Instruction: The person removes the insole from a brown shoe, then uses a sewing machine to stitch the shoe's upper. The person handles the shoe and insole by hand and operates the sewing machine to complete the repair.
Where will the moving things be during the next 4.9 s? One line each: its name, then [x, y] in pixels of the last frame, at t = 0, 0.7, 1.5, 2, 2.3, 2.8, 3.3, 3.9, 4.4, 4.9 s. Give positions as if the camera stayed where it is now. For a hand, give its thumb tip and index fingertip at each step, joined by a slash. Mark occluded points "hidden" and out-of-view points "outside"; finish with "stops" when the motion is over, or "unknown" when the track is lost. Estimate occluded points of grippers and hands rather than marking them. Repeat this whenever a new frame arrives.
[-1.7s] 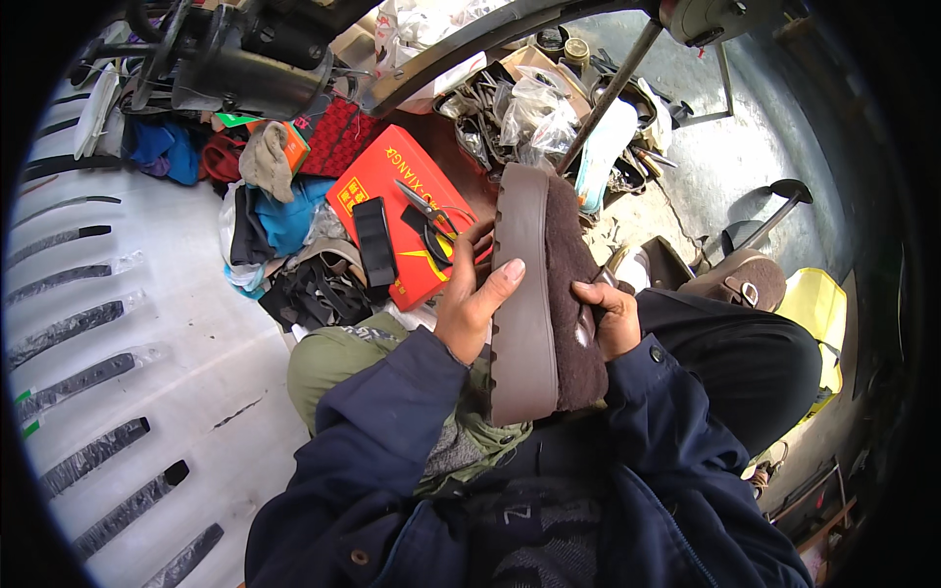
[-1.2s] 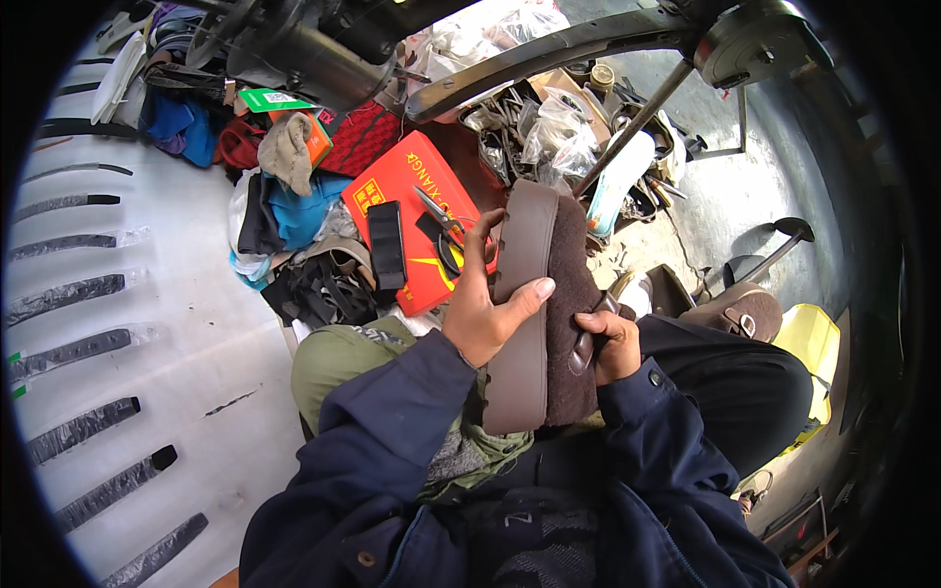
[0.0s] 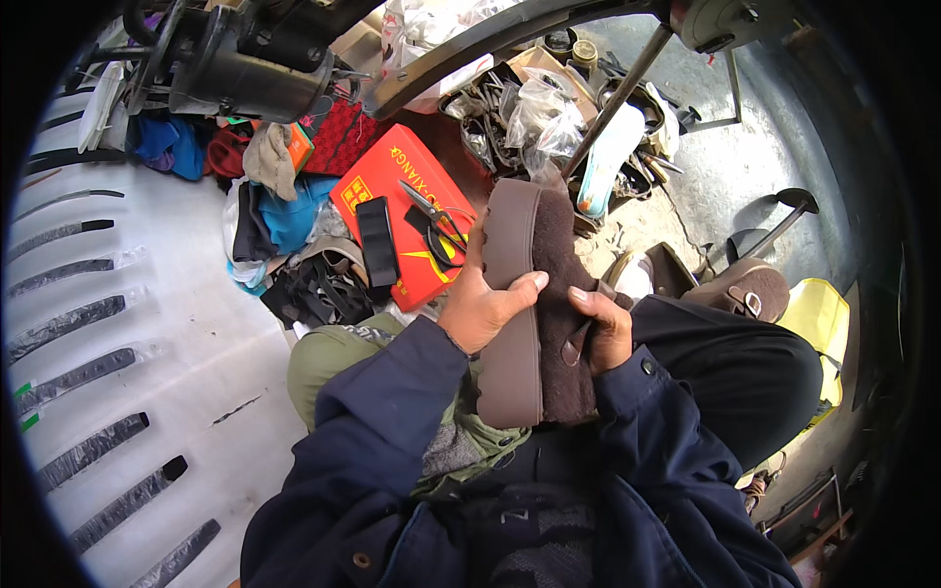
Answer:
brown platform shoe with buckle: [535, 306] [534, 309] [516, 297] [420, 230] [379, 196] [338, 178] [342, 172] [394, 147] [399, 136] [393, 128]
left hand: [541, 280]/[506, 210] [533, 267]/[505, 211] [446, 222]/[477, 192] [297, 220]/[382, 205] [277, 228]/[331, 195] [273, 250]/[296, 205] [286, 260]/[300, 206] [318, 210]/[339, 168] [332, 202]/[339, 156] [308, 158]/[305, 133]
right hand: [576, 286]/[544, 292] [551, 288]/[541, 280] [545, 293]/[531, 271] [474, 264]/[450, 235] [444, 223]/[427, 208] [401, 199]/[383, 185] [410, 192]/[392, 177] [481, 177]/[445, 148] [501, 134]/[465, 121] [473, 127]/[460, 110]

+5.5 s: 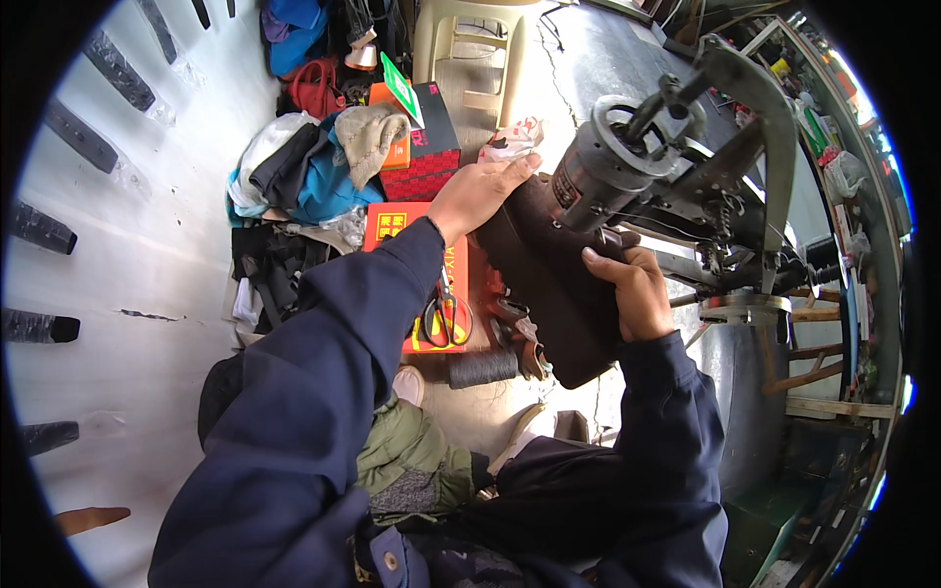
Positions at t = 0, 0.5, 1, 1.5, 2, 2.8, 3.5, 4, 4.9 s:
brown platform shoe with buckle: [559, 279] [579, 285] [570, 284] [580, 292] stops
left hand: [534, 158]/[528, 164] [544, 171]/[532, 153] [520, 202]/[512, 172] [529, 206]/[516, 187] [529, 221]/[530, 195] [549, 244]/[535, 194] stops
right hand: [586, 253]/[578, 250] [610, 257]/[605, 244] [609, 256]/[599, 238] [621, 292]/[601, 276] [606, 268]/[592, 247] [613, 268]/[599, 243] [601, 272]/[586, 247] [607, 268]/[594, 242] [597, 277]/[586, 251]

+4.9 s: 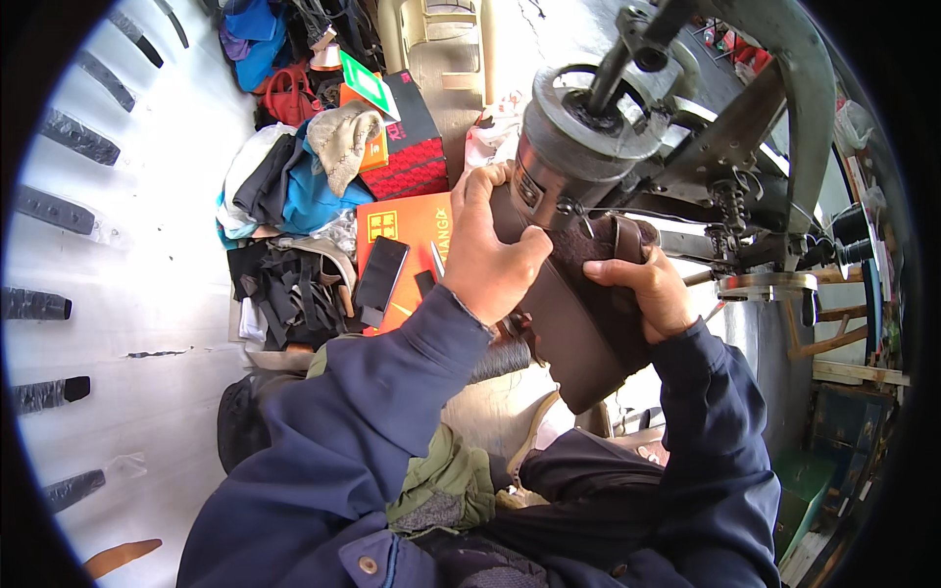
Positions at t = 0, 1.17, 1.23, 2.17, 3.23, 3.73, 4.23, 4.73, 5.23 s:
right hand: [594, 268]/[581, 239] [659, 199]/[667, 187] [654, 185]/[655, 173] [800, 297]/[802, 298] [720, 312]/[736, 328] [611, 266]/[597, 265] [590, 278]/[578, 250] [591, 272]/[579, 252] [618, 287]/[652, 221]

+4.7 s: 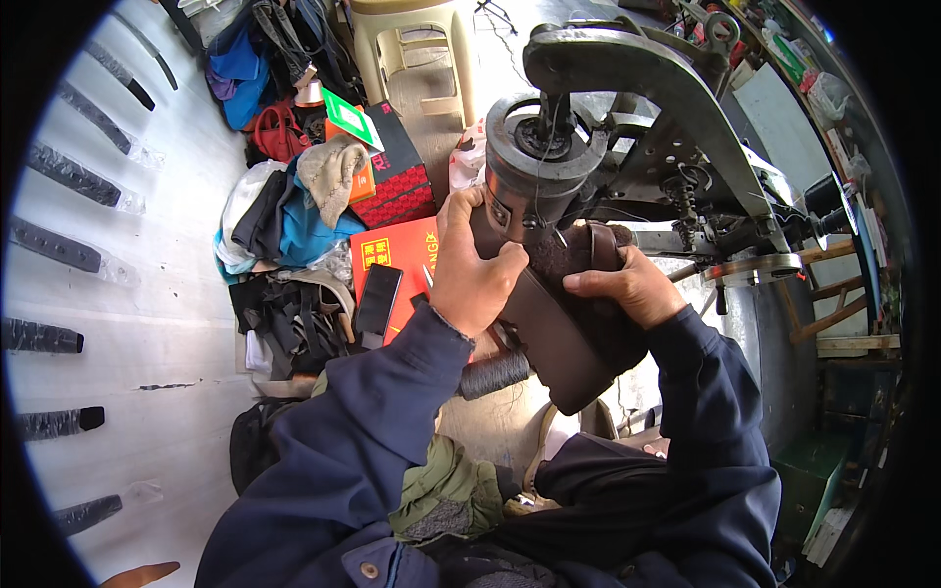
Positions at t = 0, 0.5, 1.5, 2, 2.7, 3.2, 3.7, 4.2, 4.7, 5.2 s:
left hand: [512, 246]/[494, 204] [513, 246]/[489, 197] [511, 250]/[494, 207] [510, 251]/[497, 211] [506, 245]/[491, 203] [523, 251]/[496, 193] [514, 244]/[493, 191] [513, 242]/[497, 188] stops
right hand: [570, 279]/[559, 262] [594, 291]/[622, 224] [724, 296]/[737, 299] [711, 292]/[715, 287] [711, 291]/[711, 302] [721, 295]/[720, 293] [786, 275]/[780, 281] [762, 277]/[757, 291] [762, 279]/[756, 291] [753, 282]/[749, 297]

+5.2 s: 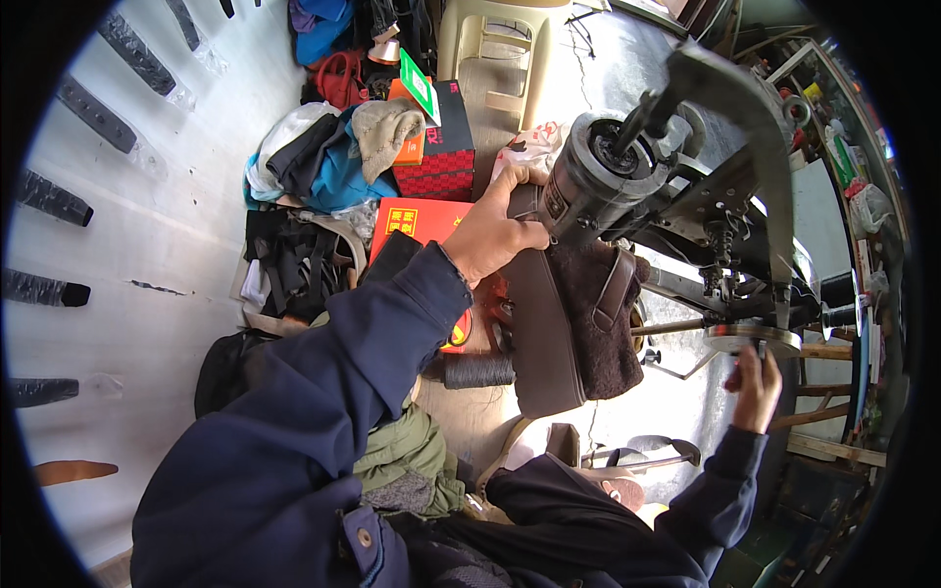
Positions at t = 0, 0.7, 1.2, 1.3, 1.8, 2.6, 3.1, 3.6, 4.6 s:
left hand: [544, 236]/[549, 189] [550, 232]/[552, 188] [555, 232]/[551, 189] [555, 230]/[551, 183] [543, 229]/[545, 174] [567, 259]/[523, 202] [558, 259]/[530, 213] [550, 257]/[533, 218] [544, 255]/[534, 227]
right hand: [750, 353]/[742, 366] [668, 341]/[646, 338] [594, 299]/[590, 292] [591, 290]/[587, 276] [580, 288]/[579, 268] [592, 285]/[585, 267] [619, 319]/[616, 325] [703, 343]/[698, 358] [786, 355]/[777, 366]

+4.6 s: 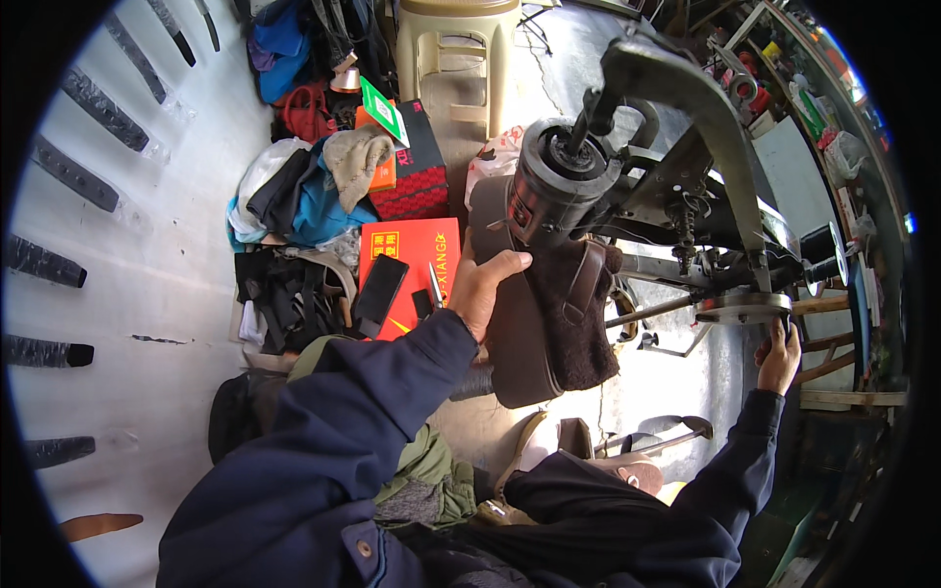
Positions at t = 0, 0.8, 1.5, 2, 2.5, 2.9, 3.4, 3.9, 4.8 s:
left hand: [523, 260]/[510, 233] [523, 256]/[510, 224] [526, 252]/[515, 225] [533, 249]/[519, 215] [533, 250]/[515, 216] [529, 249]/[509, 213] [526, 252]/[514, 218] [534, 280]/[516, 231] [537, 278]/[513, 235]
right hand: [780, 316]/[772, 329] [701, 324]/[699, 341] [714, 319]/[710, 337] [714, 324]/[712, 336] [634, 291]/[619, 303] [567, 275]/[558, 277] [550, 274]/[549, 266] [560, 279]/[553, 275] [666, 331]/[652, 318]

